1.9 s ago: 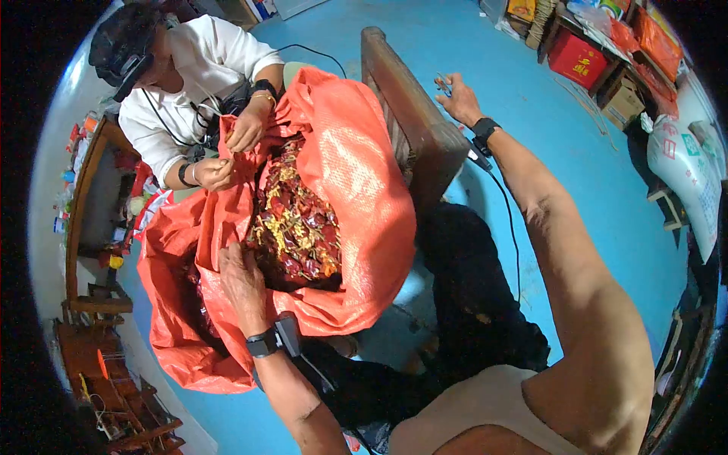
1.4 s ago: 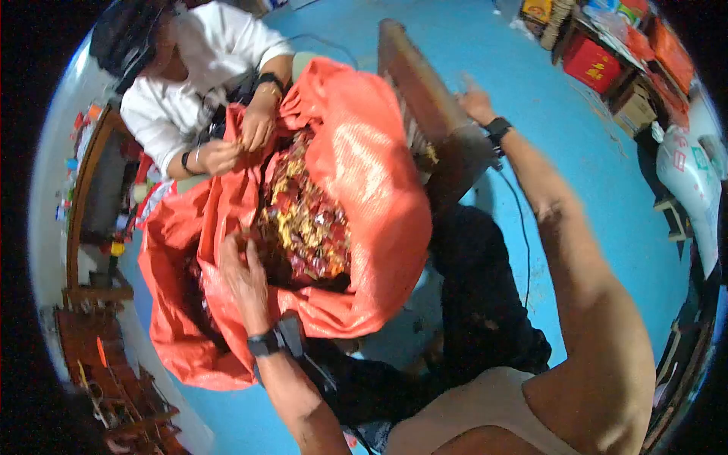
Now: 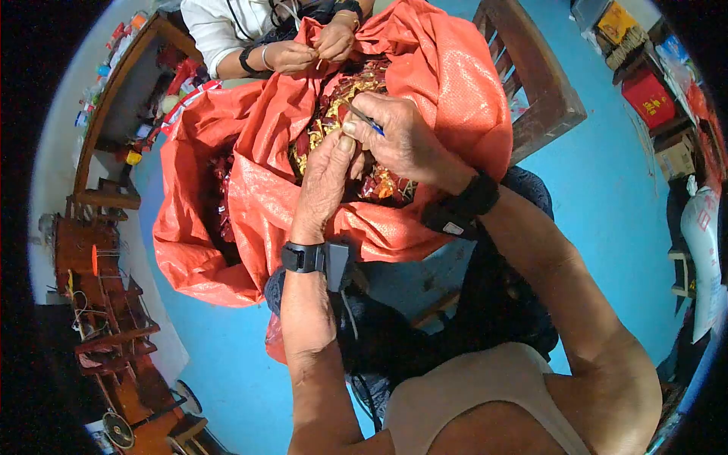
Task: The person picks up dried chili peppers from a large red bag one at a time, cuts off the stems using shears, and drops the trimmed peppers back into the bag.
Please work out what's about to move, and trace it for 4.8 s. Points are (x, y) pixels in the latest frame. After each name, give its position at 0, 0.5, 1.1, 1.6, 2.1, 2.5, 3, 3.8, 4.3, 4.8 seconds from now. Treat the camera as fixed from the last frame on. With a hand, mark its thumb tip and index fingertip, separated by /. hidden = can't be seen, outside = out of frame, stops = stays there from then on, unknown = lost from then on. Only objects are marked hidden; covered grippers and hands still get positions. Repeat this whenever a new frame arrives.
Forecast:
blue-handled shears: (369, 121) (396, 115) (345, 131) (355, 142) (353, 153) (341, 151) (350, 150) (346, 155) (325, 166) (344, 159)
dried red chili pepper: (345, 117) (364, 139) (308, 142) (317, 144) (316, 150) (300, 151) (305, 151) (306, 151) (303, 154) (298, 152)
left hand: (349, 138)/(363, 145) (365, 140)/(355, 136) (311, 142)/(315, 133) (322, 146)/(325, 135) (323, 151)/(325, 145) (305, 151)/(313, 140) (309, 154)/(314, 142) (311, 157)/(320, 146) (303, 159)/(318, 149) (299, 153)/(306, 143)
right hand: (346, 124)/(364, 125) (372, 98)/(377, 110) (341, 145)/(340, 119) (355, 156)/(353, 136) (344, 162)/(354, 154) (337, 161)/(342, 151) (351, 163)/(350, 145) (346, 172)/(345, 159) (333, 176)/(339, 178) (341, 174)/(348, 155)

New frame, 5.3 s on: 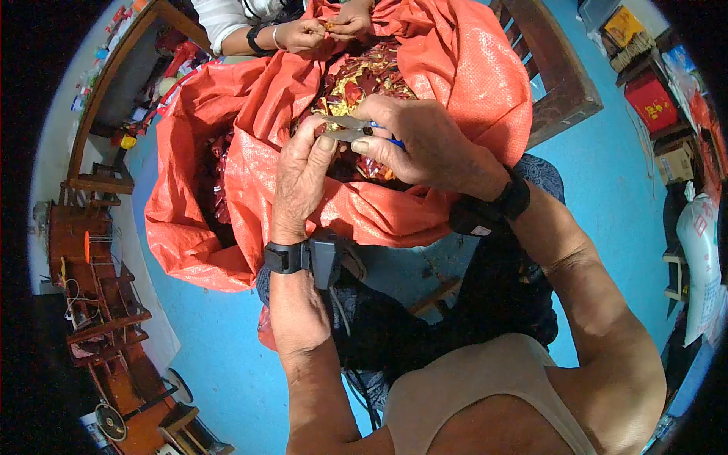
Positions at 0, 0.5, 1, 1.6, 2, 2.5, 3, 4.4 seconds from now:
blue-handled shears: (364, 130) (344, 132) (358, 132) (363, 142) (344, 132) (353, 123) (384, 76) (389, 77)
left hand: (332, 132)/(337, 124) (328, 132)/(333, 128) (327, 128)/(330, 121) (327, 127)/(334, 124) (328, 128)/(332, 124) (338, 130)/(351, 135) (197, 142)/(173, 142) (298, 104)/(305, 111)
right hand: (359, 142)/(367, 123) (351, 141)/(364, 145) (349, 143)/(362, 136) (359, 130)/(359, 155) (352, 137)/(368, 140) (354, 136)/(356, 132) (381, 80)/(382, 93) (386, 80)/(388, 93)

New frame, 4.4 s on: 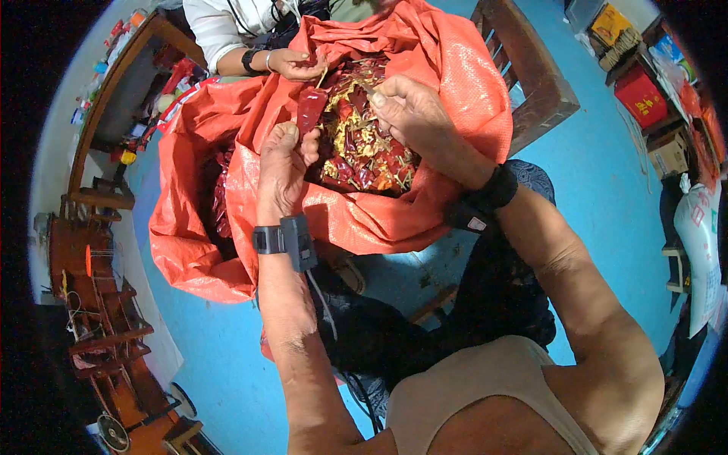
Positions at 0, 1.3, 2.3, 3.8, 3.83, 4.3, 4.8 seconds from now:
blue-handled shears: (375, 94) (377, 117) (391, 113) (359, 163) (359, 164) (370, 145) (390, 105)
large dried red chili pepper: (311, 110) (345, 142) (368, 138) hidden hidden (387, 187) (389, 169)
left hand: (293, 122)/(300, 129) (345, 146)/(353, 135) (361, 125)/(362, 134) (359, 170)/(360, 164) (359, 170)/(360, 163) (377, 170)/(372, 188) (377, 143)/(369, 156)
right hand: (372, 98)/(376, 109) (349, 126)/(357, 137) (365, 103)/(376, 125) (347, 161)/(353, 154) (349, 161)/(354, 154) (347, 162)/(360, 147) (357, 143)/(365, 147)

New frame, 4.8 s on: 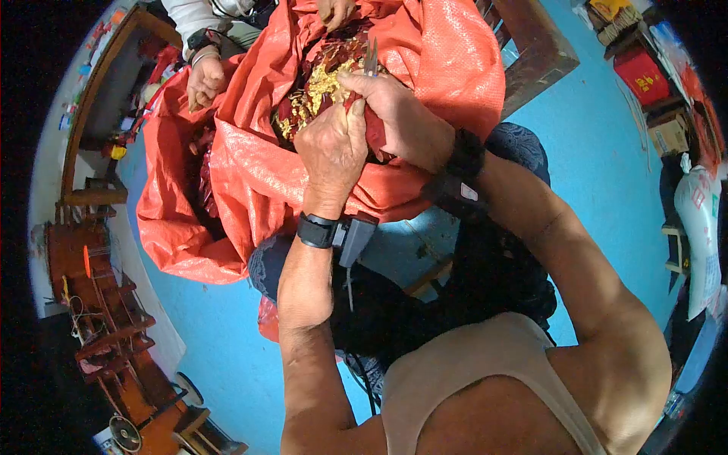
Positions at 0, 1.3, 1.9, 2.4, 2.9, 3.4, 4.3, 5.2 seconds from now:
blue-handled shears: (372, 63) (374, 88) (370, 88) (552, 93) (585, 67) (329, 68) (357, 73) (341, 98)
large dried red chili pepper: (373, 129) (339, 114) (330, 126) (320, 104) (338, 96) (301, 96) (321, 101) (304, 99)
left hand: (359, 103)/(352, 117) (354, 115)/(343, 103) (346, 130)/(348, 131) (333, 108)/(337, 99) (348, 102)/(342, 80) (315, 104)/(317, 75) (328, 114)/(316, 87) (303, 110)/(301, 84)
right hand: (337, 103)/(347, 108) (347, 68)/(354, 79) (349, 70)/(352, 86) (501, 80)/(486, 97) (575, 60)/(558, 60) (315, 98)/(332, 55) (330, 89)/(346, 109) (342, 114)/(341, 84)

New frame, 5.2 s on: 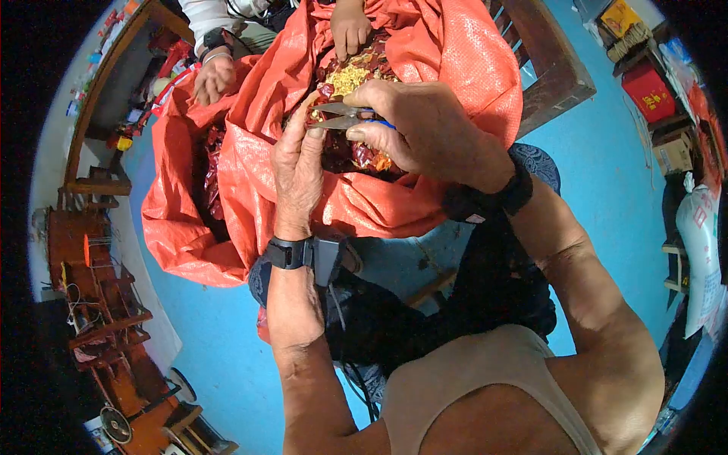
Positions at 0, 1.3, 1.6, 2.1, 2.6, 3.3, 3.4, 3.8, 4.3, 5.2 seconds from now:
blue-handled shears: (358, 115) (360, 128) (343, 107) (351, 131) (348, 136) (338, 130) (342, 128) (341, 127) (332, 131) (338, 122)
large dried red chili pepper: (320, 111) (324, 122) (316, 119) (312, 119) (325, 126) (320, 119) (320, 115) (310, 121) (305, 131) (307, 121)
left hand: (318, 123)/(316, 95) (320, 136)/(329, 113) (317, 129)/(328, 105) (310, 130)/(307, 105) (321, 134)/(325, 109) (321, 135)/(332, 116) (318, 131)/(332, 113) (305, 136)/(320, 119) (296, 133)/(324, 146) (300, 124)/(320, 116)
right hand: (359, 131)/(359, 101) (357, 142)/(358, 128) (356, 115)/(350, 114) (354, 143)/(347, 123) (357, 150)/(352, 130) (342, 143)/(332, 123) (341, 136)/(333, 122) (333, 137)/(330, 120) (335, 141)/(342, 125) (338, 131)/(343, 121)

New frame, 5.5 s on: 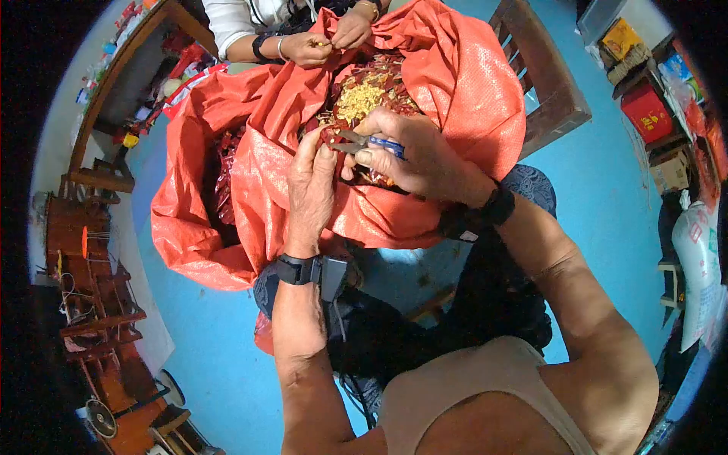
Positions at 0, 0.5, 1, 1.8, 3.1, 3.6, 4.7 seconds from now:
blue-handled shears: (366, 142) (363, 143) (400, 84) (370, 119) (378, 111) (369, 134) (359, 133)
small dark dried chili pepper: hidden hidden hidden hidden (344, 132) (316, 138) (332, 136)
left hand: (330, 139)/(341, 130) (337, 140)/(345, 128) (329, 143)/(343, 129) (344, 131)/(338, 126) (353, 137)/(355, 125) (327, 134)/(325, 129) (333, 138)/(333, 130)
right hand: (364, 152)/(368, 141) (362, 157)/(370, 151) (406, 87)/(400, 87) (377, 127)/(382, 123) (383, 119)/(386, 112) (367, 147)/(367, 129) (361, 146)/(368, 141)

